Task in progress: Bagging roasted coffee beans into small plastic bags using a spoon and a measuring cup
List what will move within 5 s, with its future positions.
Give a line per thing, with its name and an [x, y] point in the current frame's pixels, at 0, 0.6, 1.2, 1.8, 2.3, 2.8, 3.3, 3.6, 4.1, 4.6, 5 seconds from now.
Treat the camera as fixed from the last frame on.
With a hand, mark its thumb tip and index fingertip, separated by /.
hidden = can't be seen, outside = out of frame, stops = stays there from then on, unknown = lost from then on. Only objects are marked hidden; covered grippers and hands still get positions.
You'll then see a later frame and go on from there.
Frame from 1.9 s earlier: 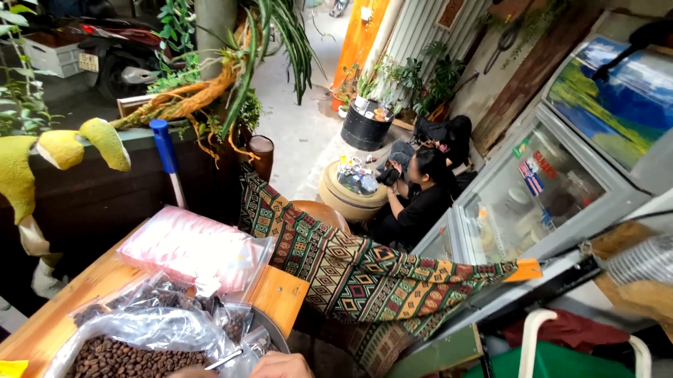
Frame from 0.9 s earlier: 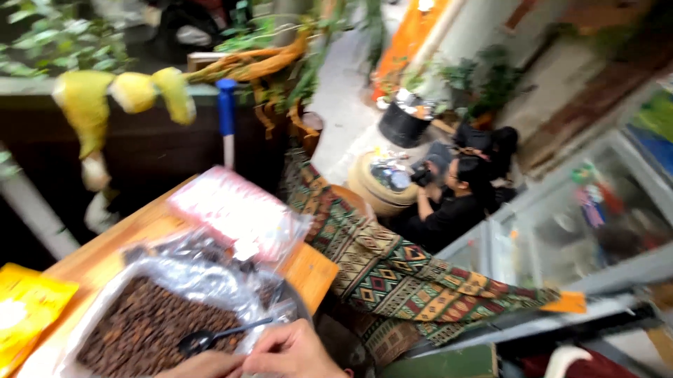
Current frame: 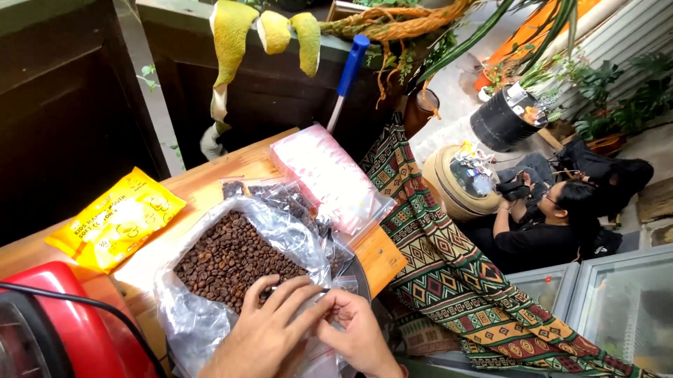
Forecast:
black plastic spoon: [271, 291] [271, 291] [271, 291] [306, 290] [324, 278] [300, 279] [316, 272] [320, 281] [321, 276] [306, 274] [323, 272]
small clear zip bag: [313, 315] [312, 329] [321, 336] [267, 293] [234, 272] [254, 280] [260, 298] stops
left hand: [306, 328]/[326, 297] [309, 316]/[311, 296] [318, 327]/[319, 312] [293, 302]/[278, 271] [246, 273]/[236, 250] [276, 279]/[260, 254] [274, 305]/[255, 276] [275, 306]/[256, 277] [270, 307]/[255, 278] [269, 307]/[248, 276] [269, 306]/[257, 279]
right hand: [314, 322]/[319, 319] [313, 320]/[310, 322] [312, 325]/[322, 335] [324, 293]/[330, 277] [345, 283]/[348, 275] [330, 275]/[323, 271] [349, 268]/[340, 265] [355, 273]/[345, 271] [358, 275]/[350, 268] [332, 265]/[325, 265] [355, 262]/[345, 261]

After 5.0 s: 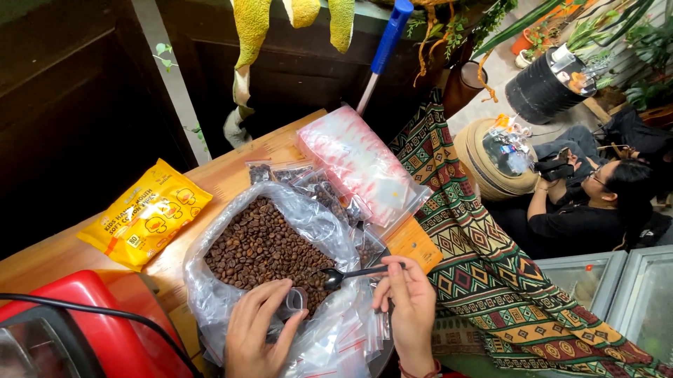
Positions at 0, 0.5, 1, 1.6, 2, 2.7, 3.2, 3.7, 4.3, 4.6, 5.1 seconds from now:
black plastic spoon: [357, 273] [351, 272] [340, 268] [344, 297] [346, 265] [357, 274] [321, 306] [302, 326] [289, 316] [280, 305] [301, 318]
small clear zip bag: [291, 306] [290, 304] [286, 309] [291, 310] [284, 309] [284, 305] [287, 306] [279, 313] [283, 308] stops
right hand: [393, 266]/[382, 264] [390, 272]/[381, 265] [372, 261]/[363, 258] [393, 292]/[383, 284] [380, 267]/[374, 257] [395, 266]/[385, 263] [350, 312]/[342, 306] [325, 336]/[322, 324] [299, 318]/[299, 310] [290, 312]/[288, 309] [302, 316]/[299, 309]

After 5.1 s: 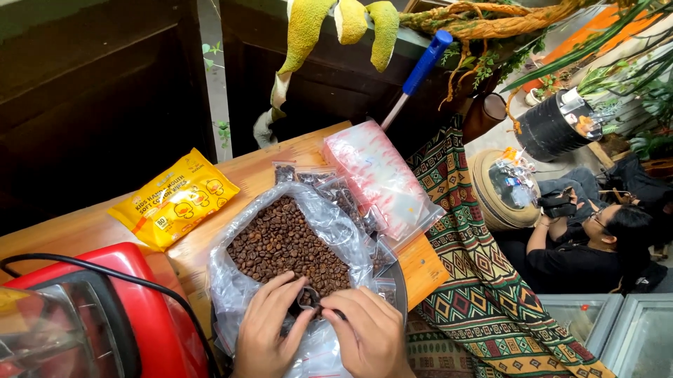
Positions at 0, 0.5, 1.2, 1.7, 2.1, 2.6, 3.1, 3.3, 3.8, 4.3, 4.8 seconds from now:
black plastic spoon: [332, 311] [335, 318] [367, 267] [361, 271] [368, 287] [364, 299] [355, 300] [380, 275] [378, 275] [361, 294] [367, 270]
left hand: [312, 309]/[305, 282] [312, 315]/[305, 287] [306, 310]/[286, 277] [312, 319]/[298, 289] [322, 320]/[309, 286] [323, 322]/[312, 289] [323, 321]/[310, 291] [322, 322]/[308, 290] [324, 321]/[308, 289] [324, 321]/[311, 290] [322, 323]/[306, 293]
right hand: [329, 311]/[325, 305] [342, 333]/[338, 324] [390, 266]/[381, 264] [387, 262]/[375, 264] [400, 279]/[387, 279] [392, 297]/[379, 293] [387, 297]/[375, 293] [406, 276]/[395, 273] [402, 267]/[390, 268] [393, 292]/[379, 287] [392, 277]/[384, 269]

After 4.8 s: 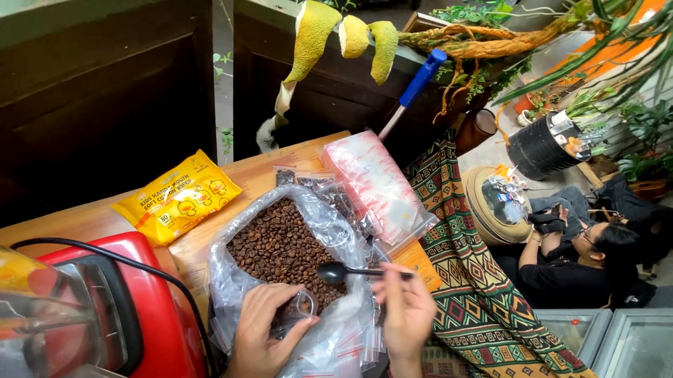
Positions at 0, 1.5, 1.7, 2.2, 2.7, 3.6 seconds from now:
black plastic spoon: [362, 272] [325, 280] stops
small clear zip bag: [297, 308] [289, 322] [287, 322] [278, 316] [284, 311] [303, 317]
left hand: [317, 320]/[302, 290] [305, 322]/[301, 312] [302, 316]/[296, 313] [297, 310]/[291, 308] [293, 300]/[290, 300] [296, 298]/[300, 301]
right hand: [385, 277]/[378, 270] [312, 314]/[310, 309] [308, 316]/[308, 307] [303, 320]/[302, 313] [314, 319]/[307, 317] [312, 305]/[315, 306]

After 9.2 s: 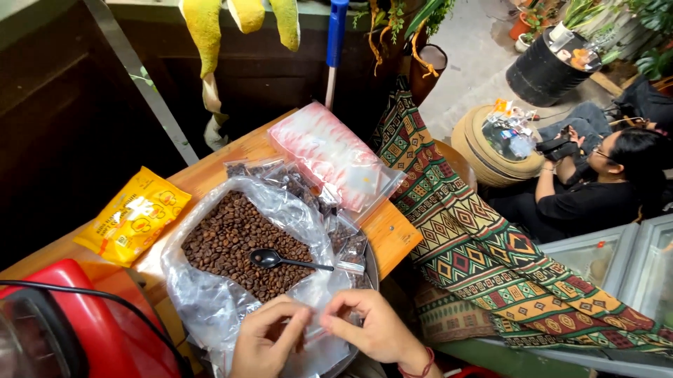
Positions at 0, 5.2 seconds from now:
left hand: [307, 314]/[315, 319] [298, 270]/[302, 264]
right hand: [319, 322]/[324, 328] [297, 269]/[300, 262]

